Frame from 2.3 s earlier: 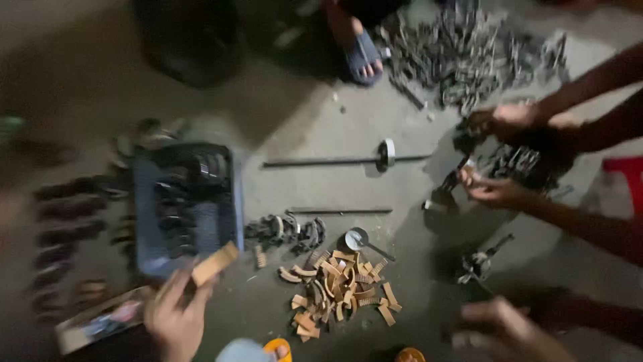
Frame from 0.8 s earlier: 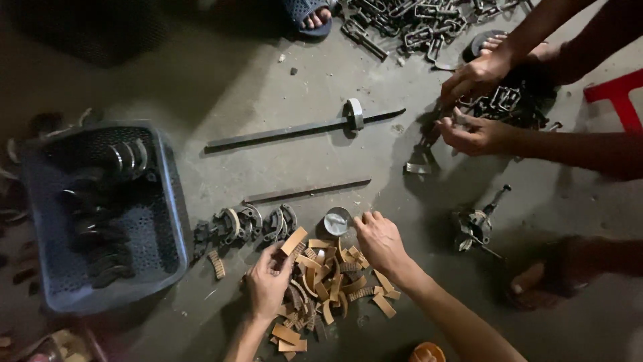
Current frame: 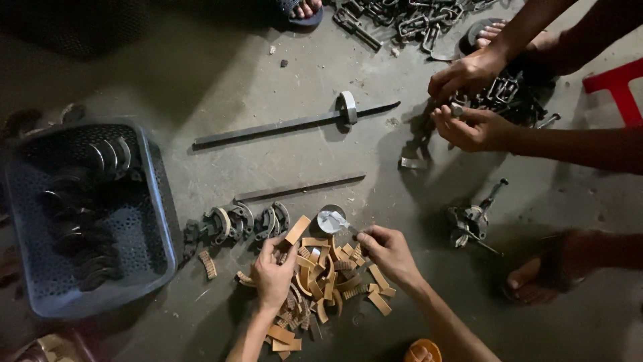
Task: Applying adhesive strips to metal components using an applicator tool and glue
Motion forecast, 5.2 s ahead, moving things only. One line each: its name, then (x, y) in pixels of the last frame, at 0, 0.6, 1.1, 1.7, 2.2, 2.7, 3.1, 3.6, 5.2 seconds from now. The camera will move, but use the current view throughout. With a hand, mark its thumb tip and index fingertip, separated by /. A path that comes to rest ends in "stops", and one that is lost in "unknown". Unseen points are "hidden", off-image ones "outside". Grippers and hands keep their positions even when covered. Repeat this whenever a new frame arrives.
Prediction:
glue applicator with dark handle: (352, 229) (350, 231) (353, 225) (355, 220) (351, 229) (365, 215) (349, 212) (343, 204) (377, 236)
tan curved lining strip: (297, 229) (324, 224) (320, 224) (321, 224) (322, 224) (324, 225) (327, 243) (326, 229) (309, 185)
left hand: (296, 247)/(285, 236) (322, 243)/(311, 233) (320, 242)/(309, 234) (320, 245)/(308, 232) (321, 244)/(312, 232) (323, 247)/(311, 233) (316, 240)/(322, 223) (324, 244)/(319, 226) (297, 206)/(288, 190)
right hand: (359, 239)/(355, 244) (357, 238)/(354, 243) (361, 232)/(358, 233) (362, 230)/(358, 233) (357, 236)/(352, 235) (367, 224)/(364, 220) (350, 224)/(345, 217) (342, 216)/(339, 212) (369, 241)/(366, 239)

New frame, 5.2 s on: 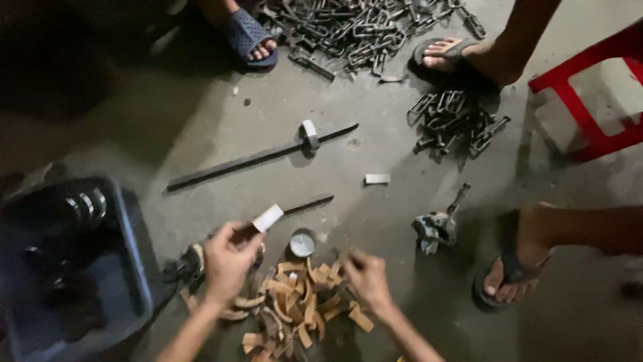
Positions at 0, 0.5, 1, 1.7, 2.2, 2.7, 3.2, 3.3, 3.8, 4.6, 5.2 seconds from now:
glue applicator with dark handle: (351, 258) (352, 289) (354, 319) (339, 281) (331, 271) (315, 304) (310, 308) (310, 308) (327, 297) (321, 277) (343, 301)
tan curved lining strip: (267, 218) (347, 95) (326, 98) stops
curved metal clutch shoe: hidden hidden hidden hidden (237, 278) (269, 296) (268, 296) (269, 298) (284, 314) (282, 304) (318, 137)
left hand: (261, 239)/(252, 225) (345, 104)/(339, 94) (262, 126)/(264, 124) (242, 286)/(234, 268) (258, 300)/(261, 289) (297, 326)/(295, 308) (295, 327)/(292, 313) (295, 330)/(293, 314) (298, 341)/(296, 321) (289, 327)/(295, 311) (317, 159)/(318, 155)

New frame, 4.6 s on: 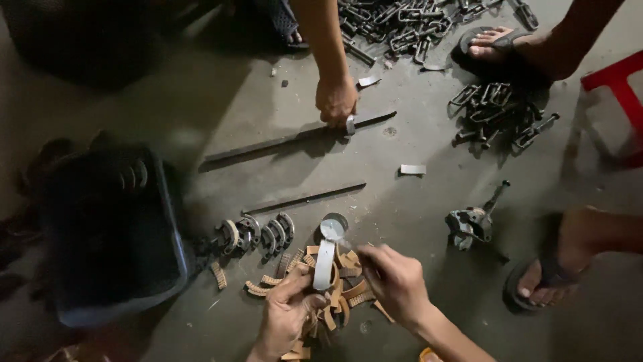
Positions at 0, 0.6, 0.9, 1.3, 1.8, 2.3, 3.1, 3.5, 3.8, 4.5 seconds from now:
glue applicator with dark handle: (355, 251) (366, 285) (385, 287) (384, 264) (342, 241) (353, 241) (353, 241) (343, 256) (352, 244) (341, 258)
curved metal clutch shoe: (325, 264) (354, 123) (360, 113) stops
curved metal clutch shoe: (268, 238) (268, 238) (268, 238) (268, 238) (268, 238) (268, 238) (269, 238) (315, 238) (316, 236) (321, 236)
left hand: (322, 295)/(328, 280) (352, 144)/(351, 141) (361, 133)/(359, 138) (319, 213)/(322, 192) (327, 252)/(321, 209) (292, 247)/(289, 236) (274, 265)/(273, 248) (322, 271)/(321, 257) (322, 269)/(323, 260) (326, 275)/(328, 255)
right hand: (362, 263)/(359, 251) (371, 295)/(371, 292) (390, 295)/(387, 295) (385, 282)/(386, 259) (345, 243)/(356, 244) (359, 248)/(360, 239) (353, 248)/(353, 234) (347, 261)/(343, 263) (357, 251)/(354, 252) (347, 264)/(343, 270)

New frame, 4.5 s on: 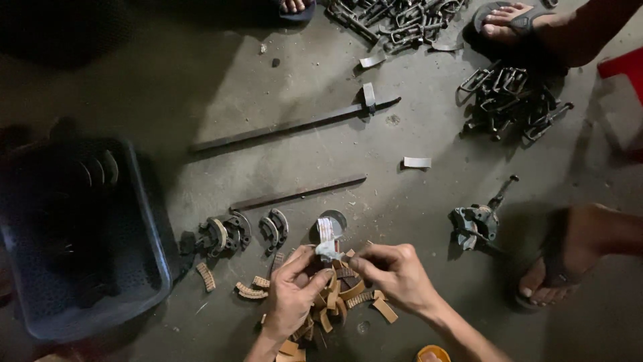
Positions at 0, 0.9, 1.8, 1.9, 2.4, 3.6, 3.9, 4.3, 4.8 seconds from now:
glue applicator with dark handle: (347, 258) (354, 250) (358, 263) (359, 252) (380, 257) (362, 260) (349, 259) (359, 259) (361, 264)
curved metal clutch shoe: (327, 238) (332, 244) (327, 250) (329, 253) (342, 105) (361, 100) stops
left hand: (330, 277)/(332, 255) (330, 277)/(336, 261) (324, 286)/(326, 266) (326, 287)/(330, 275) (336, 130)/(335, 122) (256, 246)/(260, 234) (253, 294)/(256, 282) (255, 318)/(260, 305) (276, 350)/(284, 332)
right hand: (353, 266)/(349, 271) (364, 258)/(359, 256) (367, 267)/(361, 260) (365, 258)/(363, 245) (383, 271)/(381, 265) (364, 272)/(361, 258) (349, 267)/(346, 256) (361, 269)/(361, 260) (363, 274)/(360, 260)

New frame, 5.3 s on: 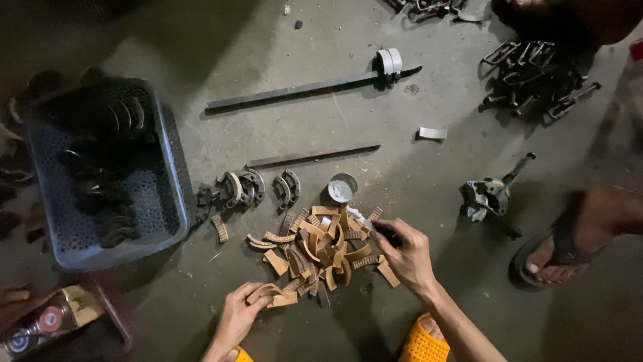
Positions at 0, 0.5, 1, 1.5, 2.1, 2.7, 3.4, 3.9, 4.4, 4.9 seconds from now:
glue applicator with dark handle: (374, 226) (454, 209) (429, 218) (394, 219) (396, 220) (374, 214) (377, 179) (357, 201) (366, 199) (408, 173)
small bunch of tan lining strips: (269, 294) (399, 209) (402, 180) stops
tan curved lining strip: hidden hidden hidden hidden hidden (299, 239) (323, 186) (347, 181) (350, 187) (345, 197)
left hand: (270, 300)/(273, 288) (393, 207)/(393, 201) (321, 238)/(316, 225) (332, 274)/(326, 269) (335, 257)/(338, 253) (284, 247)/(279, 225) (314, 206)/(309, 193) (345, 208)/(333, 191) (344, 214)/(334, 203) (329, 209)/(326, 190)
right hand: (374, 237)/(373, 224) (451, 218)/(455, 207) (427, 230)/(427, 220) (394, 232)/(394, 219) (396, 233)/(397, 222) (374, 225)/(370, 212) (382, 192)/(374, 188) (365, 210)/(358, 212) (373, 208)/(369, 203) (410, 189)/(406, 180)

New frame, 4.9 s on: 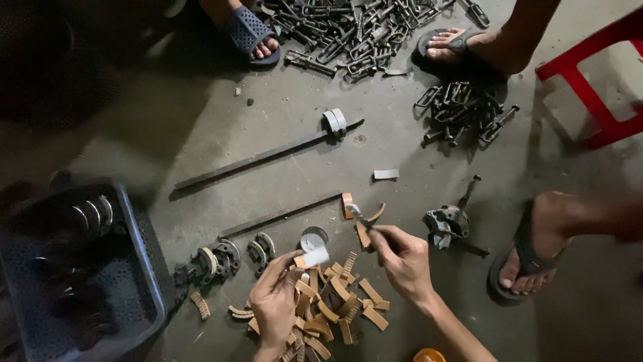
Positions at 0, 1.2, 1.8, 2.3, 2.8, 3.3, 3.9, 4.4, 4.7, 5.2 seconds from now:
glue applicator with dark handle: (366, 223) (330, 255) (333, 248) (374, 251) (378, 267) (392, 249) (355, 224) (352, 218) (340, 229) (370, 202)
tan curved lining strip: (311, 258) (312, 246) (312, 245) (286, 177) (296, 105) stops
orange-tan curved lining strip: (348, 205) (348, 205) (348, 205) (348, 205) (348, 205) (334, 208) (315, 211) (316, 220) (320, 223) (320, 235)
left hand: (301, 271)/(294, 253) (312, 267)/(300, 258) (312, 268)/(300, 263) (277, 203)/(268, 195) (275, 125)/(263, 111) (348, 221)/(355, 214) (311, 229)/(300, 216) (314, 244)/(304, 236) (318, 248)/(308, 243) (310, 243)/(312, 223)
right hand: (370, 238)/(366, 230) (337, 266)/(333, 273) (340, 257)/(338, 255) (381, 263)/(377, 257) (387, 277)/(384, 277) (397, 262)/(391, 259) (362, 235)/(354, 241) (361, 228)/(356, 236) (348, 237)/(346, 239) (369, 220)/(365, 211)

